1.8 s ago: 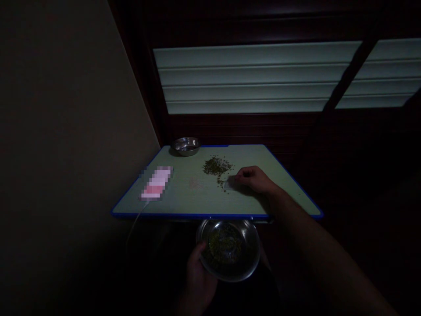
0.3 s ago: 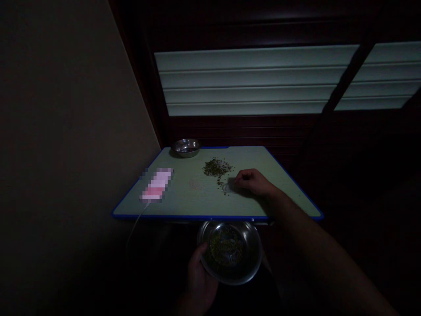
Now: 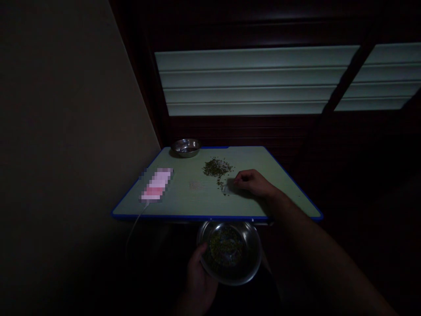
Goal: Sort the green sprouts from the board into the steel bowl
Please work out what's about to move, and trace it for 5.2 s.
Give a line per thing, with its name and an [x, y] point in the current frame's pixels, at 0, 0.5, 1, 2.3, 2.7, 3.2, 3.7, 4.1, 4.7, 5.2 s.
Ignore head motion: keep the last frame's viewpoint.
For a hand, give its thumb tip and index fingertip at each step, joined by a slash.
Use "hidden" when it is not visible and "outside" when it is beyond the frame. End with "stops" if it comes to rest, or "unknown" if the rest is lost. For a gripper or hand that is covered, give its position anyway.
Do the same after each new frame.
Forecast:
clear plastic scraper: [229, 187] [229, 188] [229, 191] [224, 194] [232, 188] [228, 182] [229, 183] [226, 185] [228, 186] [230, 184]
left hand: [207, 242]/[211, 237] [206, 243]/[211, 236] [206, 243]/[211, 236] [207, 240]/[212, 234] [206, 241]/[212, 233] [206, 241]/[209, 233] stops
right hand: [233, 185]/[237, 186] [234, 185]/[237, 185] [233, 190]/[235, 188] [228, 194]/[232, 192] [239, 188]/[241, 188] [233, 181]/[236, 181] [234, 181]/[237, 183] [232, 184]/[236, 185] [234, 184]/[239, 185] [235, 182]/[240, 184]

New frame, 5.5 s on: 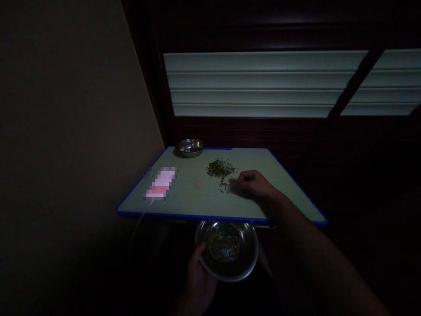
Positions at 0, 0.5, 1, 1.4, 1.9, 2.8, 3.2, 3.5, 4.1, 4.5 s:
right hand: [237, 185]/[242, 186] [235, 189]/[239, 189] [236, 187]/[239, 188] [236, 186]/[240, 187] [233, 187]/[238, 188] [231, 187]/[236, 188] [231, 186]/[237, 187] [230, 187]/[235, 188] stops

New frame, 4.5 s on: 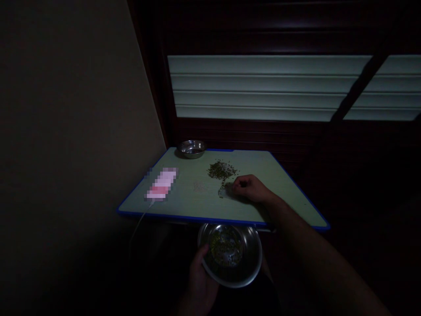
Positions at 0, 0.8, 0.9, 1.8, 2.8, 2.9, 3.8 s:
clear plastic scraper: [227, 190] [228, 191] [227, 191] [228, 190] [223, 211] [222, 211] [231, 183]
right hand: [232, 191]/[235, 191] [232, 192]/[237, 192] [231, 192]/[236, 192] [232, 187]/[236, 190] [228, 210]/[234, 211] [229, 211]/[234, 212] [238, 181]/[237, 183]

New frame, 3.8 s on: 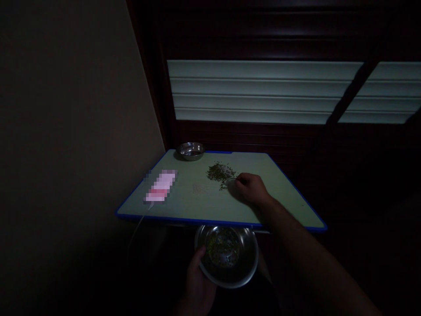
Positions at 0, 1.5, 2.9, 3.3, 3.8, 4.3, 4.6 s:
clear plastic scraper: [229, 185] [222, 191] [226, 190] [224, 190] [224, 192] stops
right hand: [236, 183]/[235, 185] [229, 188]/[229, 190] [230, 188]/[232, 192] [229, 188]/[232, 192] [228, 190]/[231, 193] stops

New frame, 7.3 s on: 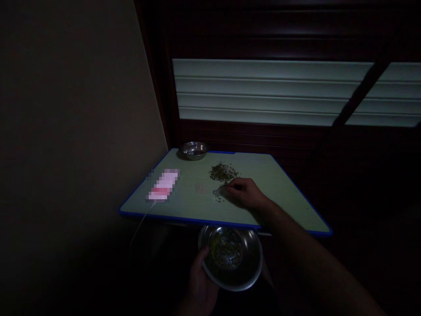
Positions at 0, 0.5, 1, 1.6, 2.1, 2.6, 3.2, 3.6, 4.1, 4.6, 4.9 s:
large steel bowl: [230, 257] [231, 257] [228, 256] [224, 251] [224, 251] [225, 251] [228, 256] stops
clear plastic scraper: [221, 191] [220, 193] [220, 202] [219, 214] [215, 210] [218, 196] [227, 188] [229, 189] [223, 189] stops
left hand: [209, 246]/[214, 236] [208, 246]/[214, 238] [206, 245]/[211, 237] [203, 242]/[208, 234] [203, 241]/[206, 232] [203, 241]/[207, 234] [206, 245]/[211, 237] [206, 246]/[208, 232] [206, 245]/[209, 234] [206, 246]/[210, 237] [206, 246]/[211, 239]
right hand: [227, 189]/[227, 191] [224, 190]/[224, 192] [224, 201]/[220, 197] [226, 214]/[228, 214] [220, 211]/[225, 211] [228, 192]/[230, 195] [233, 187]/[235, 190] [235, 187]/[236, 190] [229, 187]/[232, 191] stops

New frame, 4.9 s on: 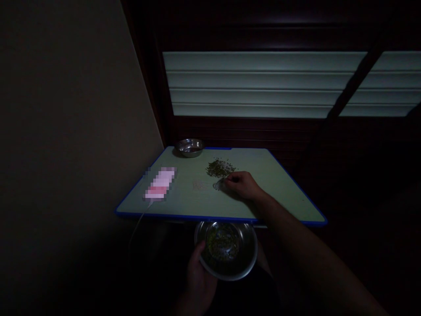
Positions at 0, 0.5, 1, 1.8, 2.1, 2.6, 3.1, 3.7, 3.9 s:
clear plastic scraper: [221, 184] [225, 188] [222, 188] [215, 200] [217, 208] [218, 211] [231, 180] [228, 184] [227, 184]
right hand: [226, 183]/[226, 186] [230, 184]/[232, 187] [225, 185]/[227, 188] [219, 198]/[220, 200] [223, 206]/[225, 208] [225, 210]/[226, 211] [236, 177]/[239, 181] [231, 183]/[235, 187] [232, 182]/[235, 186]

